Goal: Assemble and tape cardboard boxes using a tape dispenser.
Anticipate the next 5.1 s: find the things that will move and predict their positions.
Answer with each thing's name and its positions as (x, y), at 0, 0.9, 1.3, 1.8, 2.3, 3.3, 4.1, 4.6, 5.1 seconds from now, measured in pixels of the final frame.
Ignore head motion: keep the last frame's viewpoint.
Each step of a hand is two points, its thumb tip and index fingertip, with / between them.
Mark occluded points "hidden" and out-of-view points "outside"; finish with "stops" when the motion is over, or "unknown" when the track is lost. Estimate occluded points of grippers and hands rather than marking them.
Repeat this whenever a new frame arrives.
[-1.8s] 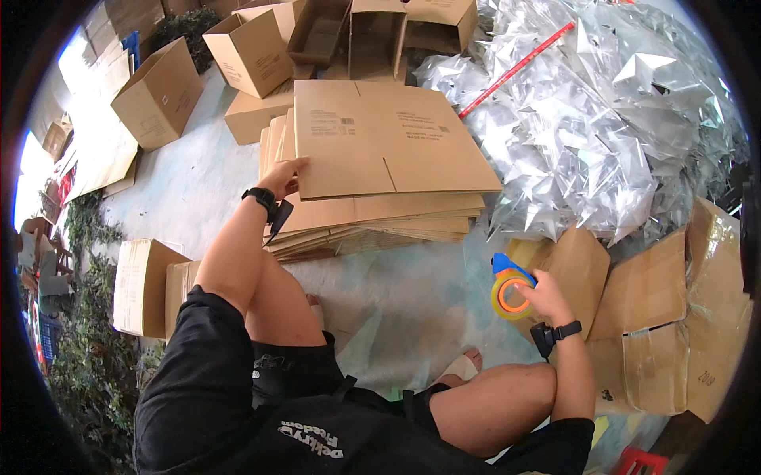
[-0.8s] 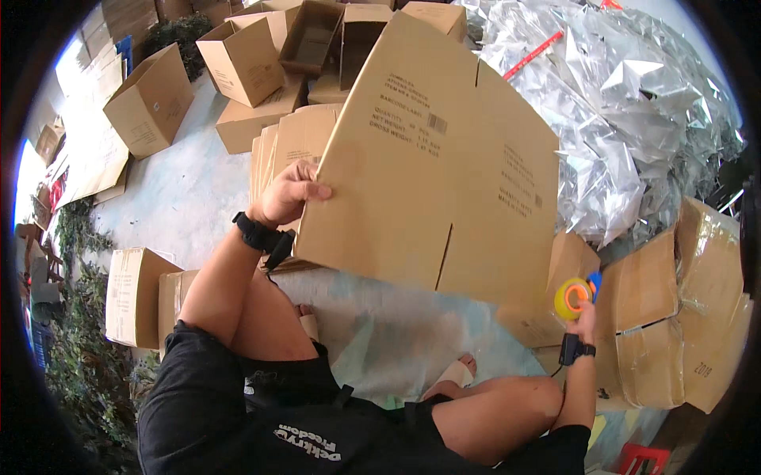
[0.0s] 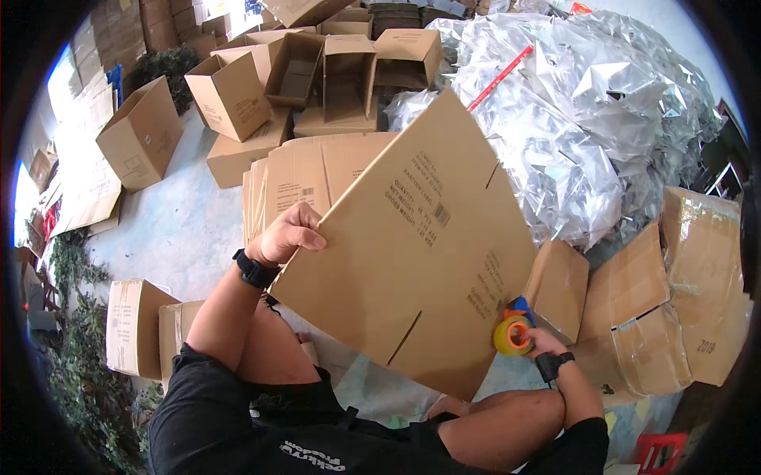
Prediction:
brown cardboard box: (416, 247) (449, 295) (448, 293) (454, 290) (443, 258) (372, 315) (387, 313) (395, 310) (400, 303)
blue and orange tape dispenser: (515, 329) (496, 345) (494, 342) (494, 339) (515, 315) (439, 371) (438, 364) (443, 345) (429, 345)
left hand: (321, 243)/(314, 251) (410, 311)/(436, 289) (430, 342)/(439, 326) (413, 322)/(422, 309) (404, 248)/(397, 243) (351, 292)/(344, 282) (347, 273)/(333, 268) (377, 285)/(386, 266) (358, 266)/(341, 262)
right hand: (524, 336)/(519, 337) (503, 347)/(498, 341) (499, 343)/(497, 339) (497, 340)/(497, 334) (523, 322)/(522, 302) (463, 374)/(460, 352) (466, 371)/(459, 346) (471, 351)/(465, 326) (455, 348)/(450, 328)

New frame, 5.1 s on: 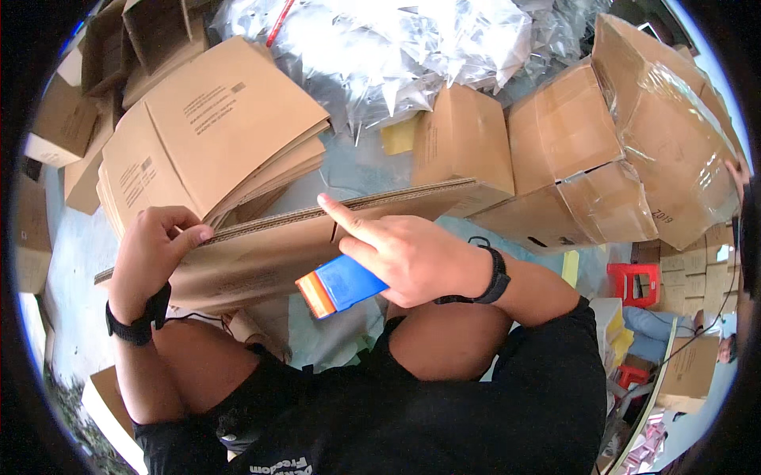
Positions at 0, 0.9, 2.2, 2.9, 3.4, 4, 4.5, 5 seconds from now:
brown cardboard box: (279, 252) (288, 238) (331, 226) (325, 246) (313, 278) (310, 303) (292, 297) (297, 303)
blue and orange tape dispenser: (341, 285) (323, 296) (503, 318) (425, 363) (459, 263) (351, 284) (357, 268) (391, 319)
left hand: (210, 233)/(194, 236) (211, 219)/(199, 225) (134, 216)/(141, 189) (183, 261)/(191, 267) (204, 312)/(204, 310) (275, 371)/(280, 341) (258, 399)/(257, 313) (249, 320)/(191, 265)
right hand: (376, 274)/(357, 253) (355, 291)/(342, 261) (512, 344)/(523, 284) (457, 364)/(438, 322) (485, 256)/(444, 232) (371, 293)/(372, 271) (396, 276)/(366, 225) (426, 326)/(389, 289)

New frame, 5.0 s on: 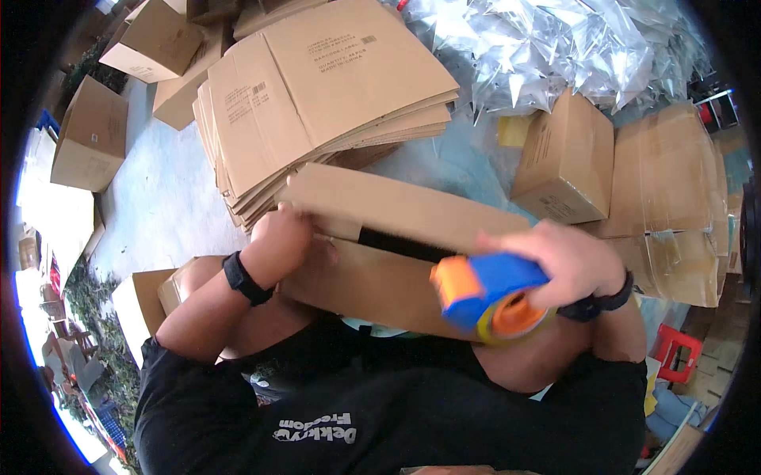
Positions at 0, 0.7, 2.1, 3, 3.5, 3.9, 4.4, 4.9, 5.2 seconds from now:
brown cardboard box: (398, 252) (387, 239) (396, 244) (374, 254) (379, 249) (403, 238) (415, 231) (421, 242) (421, 242)
blue and orange tape dispenser: (490, 293) (532, 211) (396, 253) (347, 227) (339, 231) (482, 251) (575, 273) (548, 258) (543, 279)
left hand: (334, 257)/(289, 188) (323, 236)/(264, 151) (338, 196)/(346, 201) (256, 181)/(263, 189) (302, 182)/(309, 190) (299, 163)/(300, 181) (310, 164)/(309, 176) (303, 198)/(318, 162) (126, 247)/(122, 246)
right hand: (521, 310)/(497, 264) (552, 246)/(524, 178) (431, 279)/(389, 234) (384, 246)/(369, 227) (373, 248)/(353, 230) (526, 271)/(485, 238) (595, 286)/(573, 263) (557, 268)/(542, 250) (547, 274)/(535, 262)

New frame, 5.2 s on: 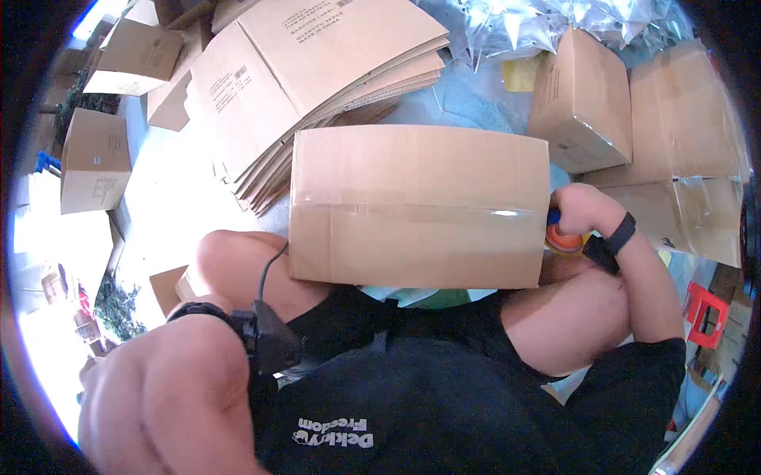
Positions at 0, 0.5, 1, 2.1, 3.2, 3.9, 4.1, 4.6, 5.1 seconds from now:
blue and orange tape dispenser: (564, 230) (574, 217) (570, 216) stops
scrap of clear tape: hidden hidden hidden hidden (418, 451) (594, 463) outside (486, 451) (485, 435)
left hand: (111, 263)/(108, 263) (102, 246)/(100, 256) (86, 293)/(90, 312) (203, 454)/(245, 461) outside/(347, 438) outside outside (374, 433)/(399, 428) (402, 390)/(417, 395)
right hand: (568, 225)/(553, 212) (581, 216)/(558, 196) (580, 215)/(557, 192) (578, 216)/(555, 190) (576, 216)/(554, 194) stops

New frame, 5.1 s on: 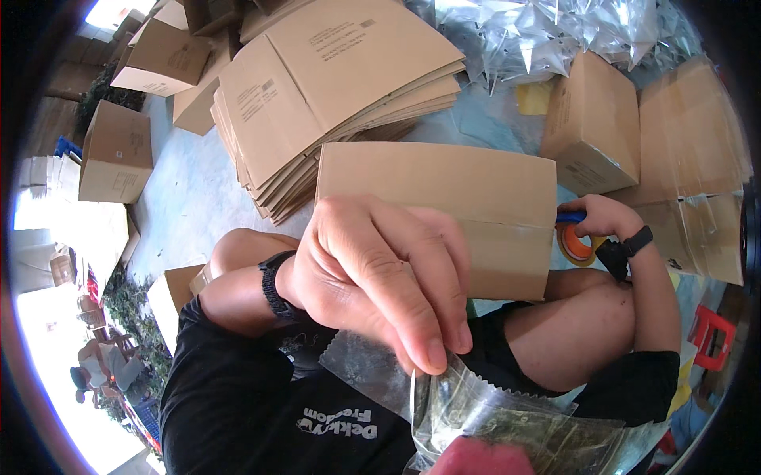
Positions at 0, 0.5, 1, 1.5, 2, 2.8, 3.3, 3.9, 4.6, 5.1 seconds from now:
blue and orange tape dispenser: (575, 235) (577, 237) (576, 237) (576, 237) (576, 235) (566, 128) (524, 147) (534, 151) (574, 152) (618, 153)
scrap of clear tape: (476, 410) (466, 411) (470, 408) (485, 396) (464, 188) (414, 158) (392, 92) hidden hidden hidden
left hand: (404, 362)/(417, 368) (422, 363)/(430, 364) (430, 368)/(442, 356) (442, 348)/(446, 335) (410, 220)/(429, 198) (396, 142)/(381, 107) (402, 86)/(377, 56) (444, 95)/(438, 98) (333, 185)/(330, 203) (347, 185)/(329, 168)
right hand: (579, 235)/(563, 215) (578, 236)/(562, 215) (579, 236)/(563, 215) (579, 237)/(563, 215) (581, 235)/(560, 213) (583, 137)/(569, 91) (548, 158)/(523, 112) (556, 161)/(549, 116) (589, 165)/(581, 155) (626, 162)/(635, 117)

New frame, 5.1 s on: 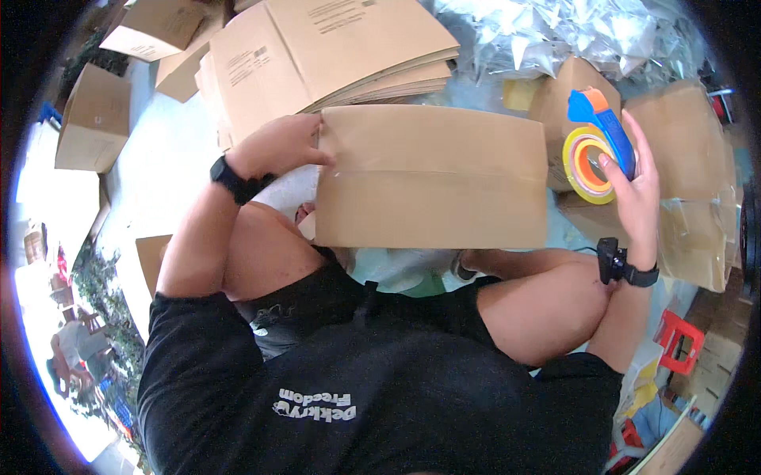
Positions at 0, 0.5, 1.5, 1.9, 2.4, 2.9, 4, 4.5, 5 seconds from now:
brown cardboard box: (430, 178) (498, 165) (498, 165) (498, 165) (498, 165) (498, 165) (498, 165) (505, 168) (491, 168)
blue and orange tape dispenser: (597, 146) (572, 256) (549, 272) (547, 309) (533, 309) (536, 313) (529, 274) (524, 286) (493, 262)
left hand: (332, 153)/(314, 136) (575, 195)/(558, 209) (547, 120)/(532, 118) (548, 90)/(534, 80) (572, 106)/(563, 93) (582, 118)/(579, 110) (568, 116)/(563, 111) (558, 127)/(558, 112) (555, 141)/(545, 124)
right hand: (603, 155)/(616, 117) (536, 292)/(597, 250) (521, 305)/(561, 264) (523, 341)/(560, 297) (512, 331)/(549, 296) (524, 330)/(556, 298) (524, 285)/(543, 262) (535, 273)/(527, 268) (486, 264)/(498, 260)

